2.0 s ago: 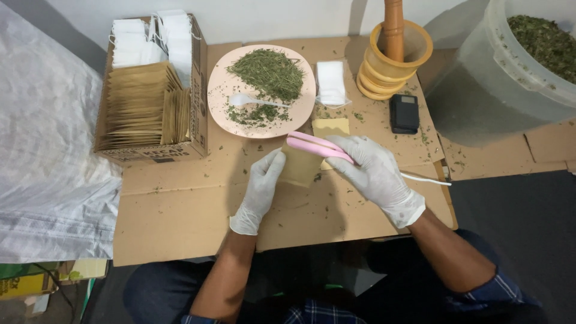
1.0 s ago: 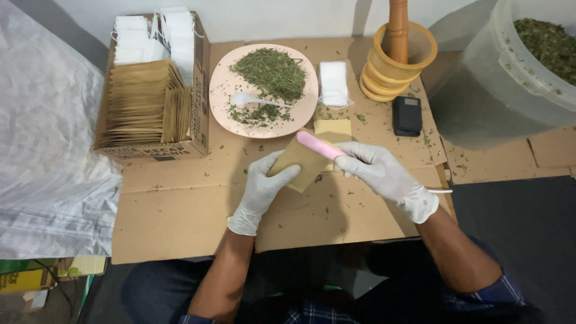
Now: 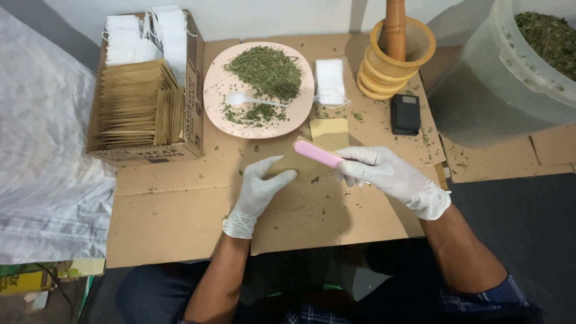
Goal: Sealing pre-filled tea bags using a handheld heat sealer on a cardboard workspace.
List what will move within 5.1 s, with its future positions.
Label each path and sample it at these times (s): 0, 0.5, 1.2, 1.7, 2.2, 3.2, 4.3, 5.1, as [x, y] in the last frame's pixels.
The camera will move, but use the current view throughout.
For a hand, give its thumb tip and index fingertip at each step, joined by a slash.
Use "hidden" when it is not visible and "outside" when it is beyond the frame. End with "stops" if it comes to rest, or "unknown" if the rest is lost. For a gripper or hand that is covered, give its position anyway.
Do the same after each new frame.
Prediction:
pink handheld heat sealer: [330, 158] [331, 156] [336, 142] [336, 141] [337, 140] [336, 139] [338, 138] [369, 124]
brown paper tea sachet: [299, 165] [300, 164] [304, 158] [305, 159] [305, 158] [307, 158] [308, 157] [305, 146]
left hand: [300, 173]/[298, 161] [298, 173]/[297, 165] [273, 159]/[291, 178] [277, 155]/[300, 179] [279, 153]/[298, 183] [281, 156]/[302, 179] [284, 157]/[305, 174] [278, 151]/[299, 172]
right hand: [340, 166]/[329, 152] [340, 164]/[329, 150] [333, 156]/[334, 136] [334, 153]/[333, 134] [337, 151]/[337, 132] [338, 151]/[338, 131] [340, 150]/[340, 129] [361, 138]/[370, 112]

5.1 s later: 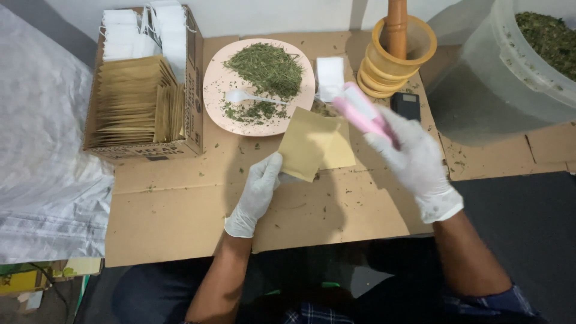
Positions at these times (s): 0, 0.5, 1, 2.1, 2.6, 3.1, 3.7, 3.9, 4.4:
pink handheld heat sealer: [371, 121] [384, 140] [379, 142] hidden [376, 146] stops
brown paper tea sachet: [307, 144] [295, 138] [291, 134] [326, 114] [349, 121] [332, 129] [259, 113] [149, 51] [125, 52]
left hand: [280, 149]/[300, 170] [271, 144]/[286, 172] [261, 146]/[287, 153] [260, 145]/[271, 123] [278, 138]/[276, 116] [335, 133]/[338, 116] [240, 97]/[241, 95] [117, 37]/[127, 32] [88, 40]/[103, 43]
right hand: [362, 136]/[371, 110] [376, 153]/[390, 134] [372, 151]/[386, 129] [348, 123]/[348, 123] [375, 119]/[374, 116] [348, 136]/[348, 130] [323, 112]/[319, 98] [355, 115]/[348, 109] [350, 159]/[342, 155]

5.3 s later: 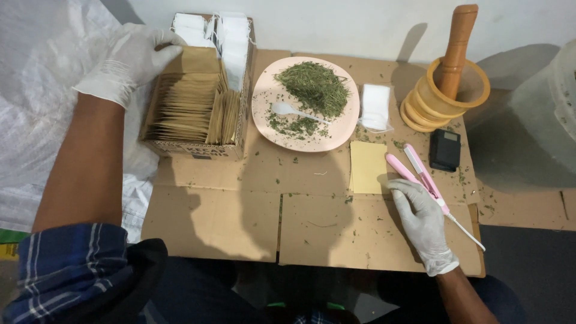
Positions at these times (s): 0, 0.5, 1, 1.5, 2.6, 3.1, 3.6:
left hand: [174, 49]/[182, 44] [177, 52]/[184, 49] [179, 55]/[188, 53] [179, 64]/[192, 65] [222, 73]/[219, 52] [213, 53]/[200, 19] [332, 207]/[344, 179]
right hand: [395, 192]/[388, 185] [399, 191]/[392, 184] [400, 191]/[394, 183] [393, 195]/[385, 187] [389, 195]/[383, 186] [385, 195]/[383, 179] [383, 181]/[393, 157]

